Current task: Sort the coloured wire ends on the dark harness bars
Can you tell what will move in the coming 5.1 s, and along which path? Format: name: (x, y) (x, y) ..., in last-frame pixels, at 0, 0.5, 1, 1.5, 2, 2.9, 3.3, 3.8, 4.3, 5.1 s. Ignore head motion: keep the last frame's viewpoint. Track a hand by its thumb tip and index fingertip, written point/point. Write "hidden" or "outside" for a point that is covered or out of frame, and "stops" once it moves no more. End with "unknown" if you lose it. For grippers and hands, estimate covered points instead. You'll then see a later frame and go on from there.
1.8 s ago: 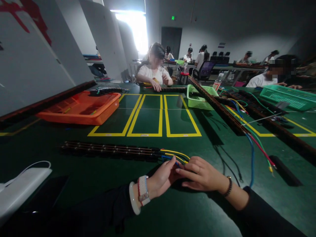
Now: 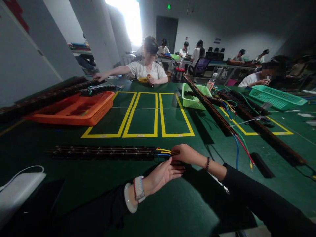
left hand: (173, 159)/(180, 163) (170, 152)/(171, 156) (171, 155)/(174, 156) (171, 154)/(174, 155) (171, 153)/(175, 156) (171, 155)/(175, 156) (170, 153)/(176, 156) (170, 152)/(174, 156) (170, 153)/(176, 159) (171, 154)/(174, 157)
right hand: (172, 157)/(174, 158) (172, 159)/(171, 158) (175, 161)/(177, 160) (175, 164)/(178, 164) (177, 152)/(177, 153) (180, 155)/(173, 152) (179, 168)/(173, 166) (180, 164)/(172, 161) (183, 152)/(177, 150) (179, 174)/(174, 165)

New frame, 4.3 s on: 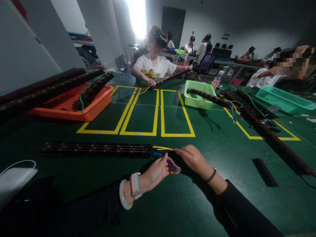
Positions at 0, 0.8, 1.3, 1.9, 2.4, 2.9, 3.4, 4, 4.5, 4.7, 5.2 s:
left hand: (168, 155)/(174, 161) (169, 155)/(172, 159) (172, 157)/(177, 163) (173, 160)/(176, 166) (172, 160)/(173, 162) (170, 155)/(175, 156) (169, 155)/(170, 158) (167, 157)/(174, 157) (164, 151)/(172, 156) (164, 150)/(172, 156) (166, 153)/(172, 157)
right hand: (181, 155)/(175, 151) (176, 178)/(171, 168) (178, 158)/(174, 156) (174, 154)/(172, 146) (170, 154)/(172, 152) (171, 158)/(172, 158) (172, 164)/(167, 160) (177, 183)/(176, 172) (181, 169)/(178, 167) (179, 172)/(177, 165) (184, 151)/(178, 147)

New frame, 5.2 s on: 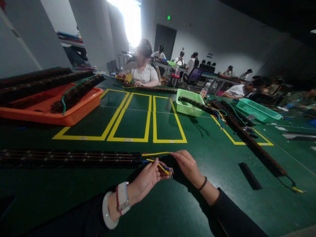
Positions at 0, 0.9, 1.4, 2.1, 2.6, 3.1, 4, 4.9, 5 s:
dark harness bar with yellow, blue and red wires: (77, 159) (78, 160) (78, 159) (91, 161) (91, 162) (87, 164) (86, 164) (117, 148) (136, 140)
left hand: (159, 160)/(165, 165) (160, 159)/(164, 162) (159, 159)/(165, 161) (159, 161)/(167, 170) (159, 162)/(166, 172) (160, 161)/(165, 169) (177, 190)/(166, 204) (177, 204)/(164, 211) (178, 203)/(164, 210)
right hand: (177, 158)/(171, 154) (171, 178)/(163, 175) (171, 163)/(165, 162) (174, 162)/(170, 157) (173, 168)/(167, 163) (171, 177)/(162, 174) (166, 162)/(161, 157) (160, 150)/(159, 139) (175, 146)/(175, 135)

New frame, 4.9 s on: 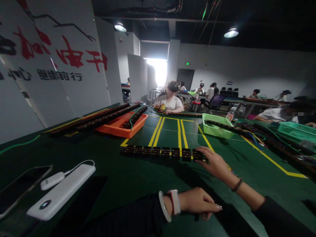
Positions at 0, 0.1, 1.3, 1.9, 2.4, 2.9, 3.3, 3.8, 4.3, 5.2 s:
dark harness bar with yellow, blue and red wires: (165, 153) (178, 150) (218, 126) stops
dark harness bar with long green wire and white cable tie: (135, 118) (135, 118) (135, 118) (135, 118) (136, 116) (137, 114) (134, 112) (153, 126) (167, 158) (164, 164)
left hand: (224, 210)/(210, 219) (224, 209)/(210, 219) (221, 207)/(210, 215) (191, 149)/(190, 156) unknown
right hand: (198, 160)/(196, 151) (212, 158)/(211, 148) (221, 128)/(228, 125) (190, 172)/(186, 160) (189, 171)/(186, 161) (189, 171)/(186, 160) (189, 171)/(186, 160) (196, 164)/(196, 152) (206, 164)/(205, 157) (206, 172)/(205, 169)

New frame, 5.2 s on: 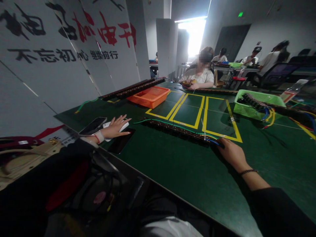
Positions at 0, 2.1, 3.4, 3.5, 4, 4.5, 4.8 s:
dark harness bar with long green wire and white cable tie: (178, 132) (174, 129) (174, 129) (174, 129) (172, 130) stops
left hand: (129, 133)/(130, 119) (230, 156)/(227, 161) (231, 156)/(227, 161) (231, 156)/(227, 162) (229, 149)/(229, 165) (223, 144)/(232, 164) (215, 142)/(226, 152)

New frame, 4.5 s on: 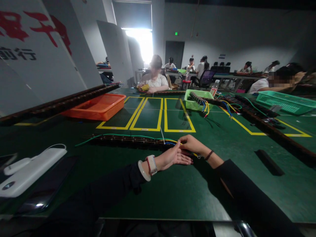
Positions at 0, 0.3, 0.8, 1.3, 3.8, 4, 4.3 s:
left hand: (180, 141)/(191, 156) (174, 140)/(185, 146) (177, 143)/(185, 150) (176, 145)/(180, 147) unknown
right hand: (179, 146)/(179, 148) (174, 144)/(177, 148) (174, 146)/(176, 151) (174, 148)/(174, 151) (180, 140)/(174, 136) (182, 139)/(176, 135) (183, 145)/(181, 141)

